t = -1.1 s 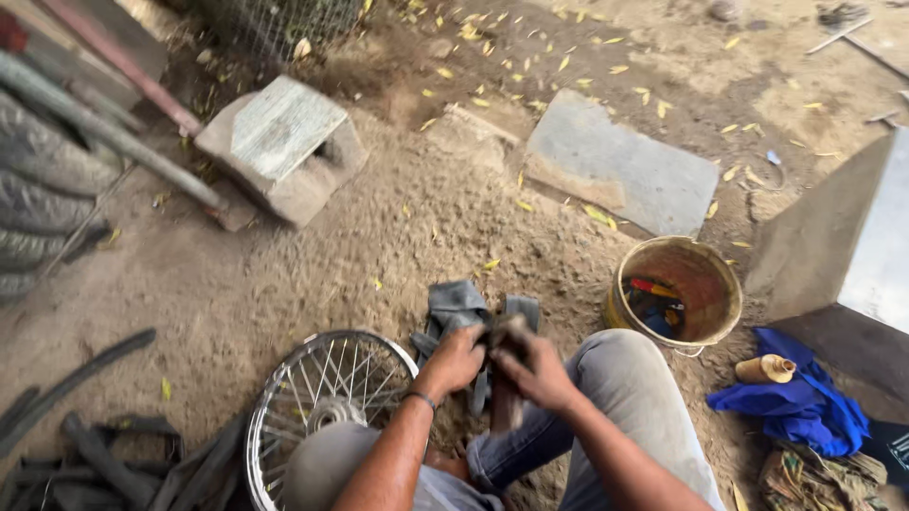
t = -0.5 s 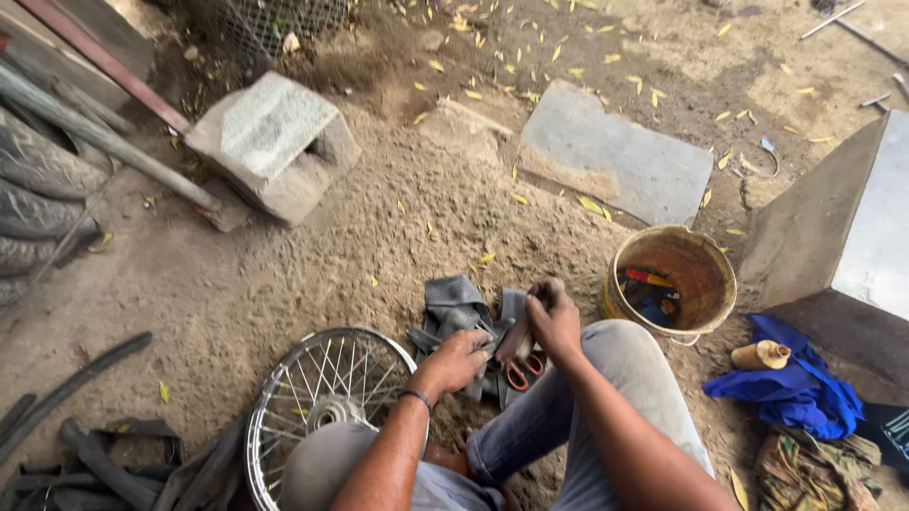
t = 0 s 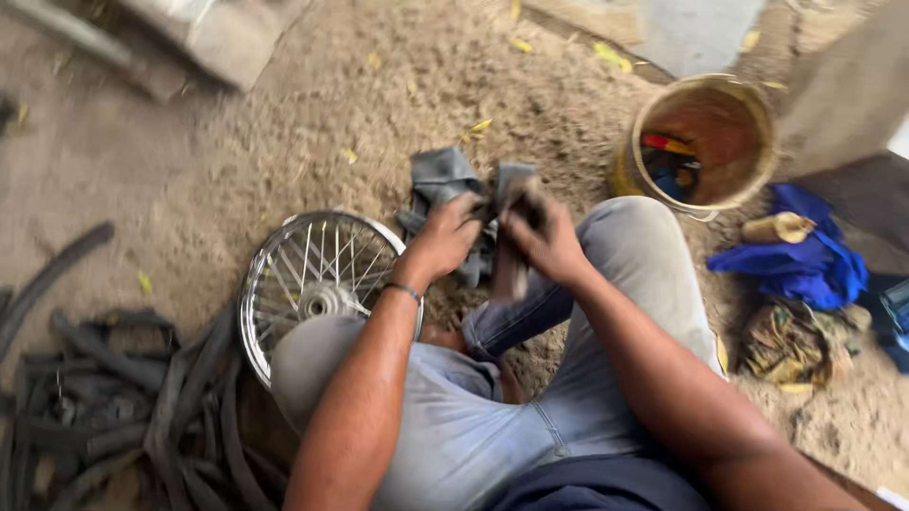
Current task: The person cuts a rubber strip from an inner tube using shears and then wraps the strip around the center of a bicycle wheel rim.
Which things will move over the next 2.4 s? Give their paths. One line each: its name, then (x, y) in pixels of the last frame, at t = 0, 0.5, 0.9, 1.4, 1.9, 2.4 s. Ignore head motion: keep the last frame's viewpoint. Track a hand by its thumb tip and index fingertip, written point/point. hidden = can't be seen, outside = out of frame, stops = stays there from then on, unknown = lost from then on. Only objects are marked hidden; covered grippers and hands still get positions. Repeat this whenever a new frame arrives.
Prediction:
reddish-brown sanding block: (514, 248) (520, 238) (520, 243) (531, 244) (507, 269) (536, 204)
small dark rubber piece: (484, 212) (497, 226) (494, 246) (496, 247) (487, 235) (498, 224)
left hand: (484, 224)/(491, 212) (487, 241)/(501, 227) (488, 259)/(502, 247) (485, 253)/(495, 239) (485, 242)/(496, 219) (489, 239)/(503, 222)
right hand: (522, 218)/(522, 210) (527, 211)/(527, 205) (526, 218)/(530, 207) (530, 209)/(531, 200) (514, 218)/(520, 202) (543, 180)/(545, 172)

